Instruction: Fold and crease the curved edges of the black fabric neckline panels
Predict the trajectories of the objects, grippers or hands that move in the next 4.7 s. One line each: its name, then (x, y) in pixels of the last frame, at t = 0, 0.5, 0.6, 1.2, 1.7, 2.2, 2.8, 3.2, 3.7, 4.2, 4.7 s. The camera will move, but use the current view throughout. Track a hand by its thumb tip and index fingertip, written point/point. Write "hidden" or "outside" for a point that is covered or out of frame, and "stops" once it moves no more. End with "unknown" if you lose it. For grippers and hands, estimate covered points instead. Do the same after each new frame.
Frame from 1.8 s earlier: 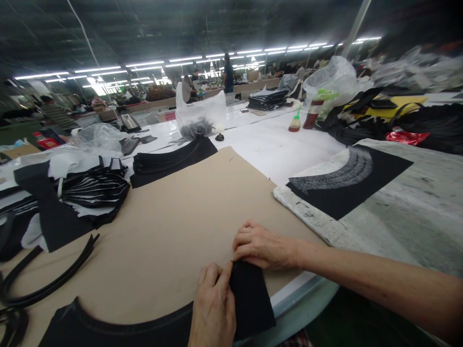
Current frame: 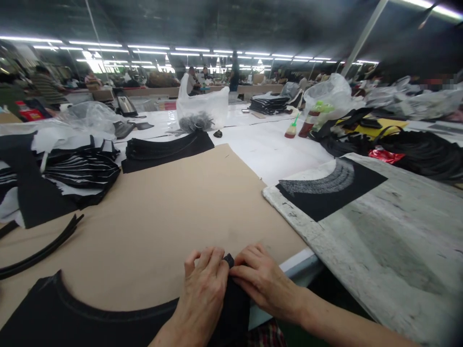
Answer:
left hand: (218, 266)/(229, 269) (223, 264)/(229, 270) (219, 261)/(224, 265) (218, 265)/(224, 262) (201, 301)/(215, 280) (202, 305)/(220, 281) (201, 302)/(216, 277) (202, 301)/(216, 279) (202, 303)/(218, 277) (216, 306)/(228, 282) (219, 309)/(227, 282)
right hand: (236, 276)/(229, 276) (238, 280)/(234, 280) (238, 280)/(233, 280) (240, 272)/(232, 275) (232, 264)/(234, 273) (233, 265)/(235, 274) (233, 265)/(234, 261) (237, 257)/(222, 250) (234, 270)/(224, 257) (231, 267)/(233, 265) (232, 262)/(236, 271)

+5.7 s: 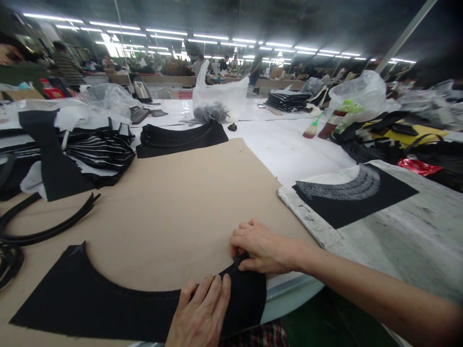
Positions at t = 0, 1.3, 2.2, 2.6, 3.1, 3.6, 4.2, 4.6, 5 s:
left hand: (220, 301)/(229, 278) (219, 297)/(229, 272) (212, 295)/(227, 273) (219, 295)/(230, 272) (223, 299)/(229, 272) (224, 299)/(230, 272) (226, 304)/(231, 275) (224, 297)/(230, 274) (222, 299)/(229, 273)
right hand: (244, 268)/(238, 260) (241, 262)/(240, 268) (249, 263)/(234, 259) (247, 264)/(240, 265) (243, 261)/(245, 265) (248, 262)/(244, 263) (244, 262)/(243, 270) stops

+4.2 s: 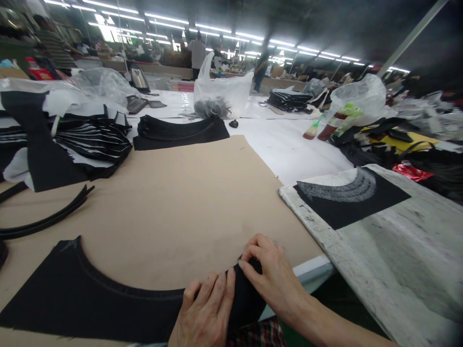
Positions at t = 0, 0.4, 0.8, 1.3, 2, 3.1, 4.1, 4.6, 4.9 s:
black fabric neckline panel: (139, 313) (135, 311) (133, 311) (134, 310) (139, 313) (138, 332) (145, 325) stops
left hand: (230, 304)/(234, 274) (228, 297)/(233, 273) (227, 299)/(232, 272) (228, 297)/(231, 272) (229, 302)/(234, 278) (239, 302)/(241, 310) (241, 285)/(244, 293) (238, 280)/(244, 283) (238, 283)/(245, 289)
right hand: (247, 261)/(246, 269) (247, 260)/(246, 269) (246, 262)/(244, 271) (249, 266)/(248, 272) (252, 264)/(245, 266) (261, 289)/(251, 300) (269, 277)/(266, 278) (255, 281)/(251, 282) (252, 280)/(251, 287)

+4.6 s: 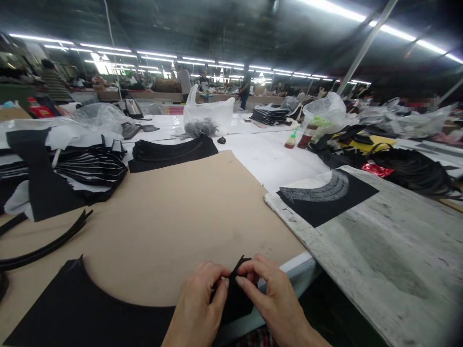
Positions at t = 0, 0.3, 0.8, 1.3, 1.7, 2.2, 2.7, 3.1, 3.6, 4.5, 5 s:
black fabric neckline panel: (145, 326) (142, 325) (140, 326) (141, 325) (142, 329) (142, 332) (144, 330) (145, 312) (149, 307) (157, 303) (156, 301)
left hand: (225, 278)/(232, 282) (225, 281)/(232, 286) (223, 282)/(230, 284) (221, 279)/(228, 287) (224, 286)/(231, 293) (223, 290)/(231, 297) (224, 286)/(234, 287) (223, 270)/(234, 271) (224, 266)/(232, 266) (219, 280)/(235, 263) (220, 276)/(235, 258)
right hand: (241, 279)/(237, 280) (238, 277)/(237, 284) (238, 276)/(238, 287) (241, 280)/(241, 287) (252, 280)/(239, 270) (247, 279)/(243, 287) (251, 277)/(245, 282) (249, 260)/(242, 263) (240, 264)/(234, 259) (242, 255)/(237, 260) (243, 253)/(236, 260)

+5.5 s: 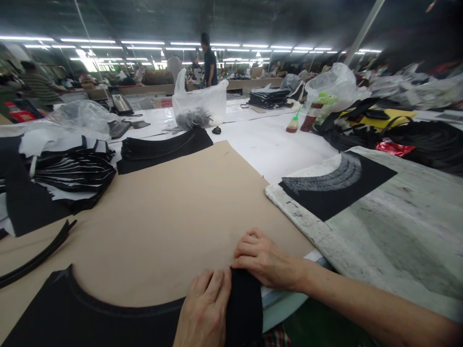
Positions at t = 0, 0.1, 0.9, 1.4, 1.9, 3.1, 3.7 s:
black fabric neckline panel: (137, 326) (139, 324) (139, 323) (140, 322) (141, 319) (129, 342) outside
left hand: (214, 295)/(230, 271) (212, 297)/(229, 272) (216, 295)/(231, 273) (216, 294)/(234, 272) (220, 292)/(237, 266) (212, 296)/(221, 287) (207, 317)/(216, 308)
right hand: (242, 264)/(234, 270) (243, 264)/(235, 270) (243, 265)/(238, 272) (247, 263)/(239, 265) (250, 261)/(241, 266) (238, 282)/(232, 274) (239, 302)/(228, 300)

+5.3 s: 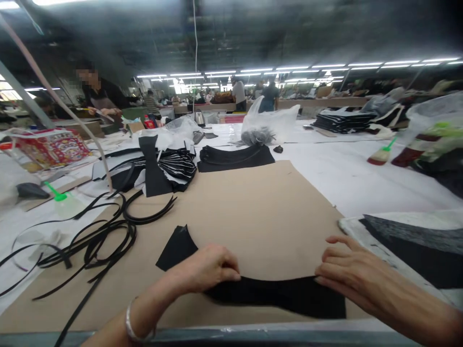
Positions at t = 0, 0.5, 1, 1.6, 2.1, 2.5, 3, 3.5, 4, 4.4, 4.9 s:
black fabric neckline panel: (250, 291) (240, 251) (229, 271) (226, 271) (223, 273) (223, 277) (219, 300) (200, 325) (226, 293) (224, 292) (221, 293)
left hand: (239, 280)/(240, 285) (215, 242)/(212, 247) (189, 300)/(203, 286) (212, 308)/(218, 286) (179, 334)/(190, 312) (180, 338)/(186, 308) unknown
right hand: (316, 275)/(329, 289) (312, 239)/(307, 242) (309, 302)/(293, 286) (252, 298)/(239, 282) (278, 307)/(264, 285) (278, 306)/(263, 294) (273, 336)/(259, 321) (274, 329)/(280, 341) (257, 286)/(257, 296) (245, 282)/(250, 295) (243, 283)/(247, 295)

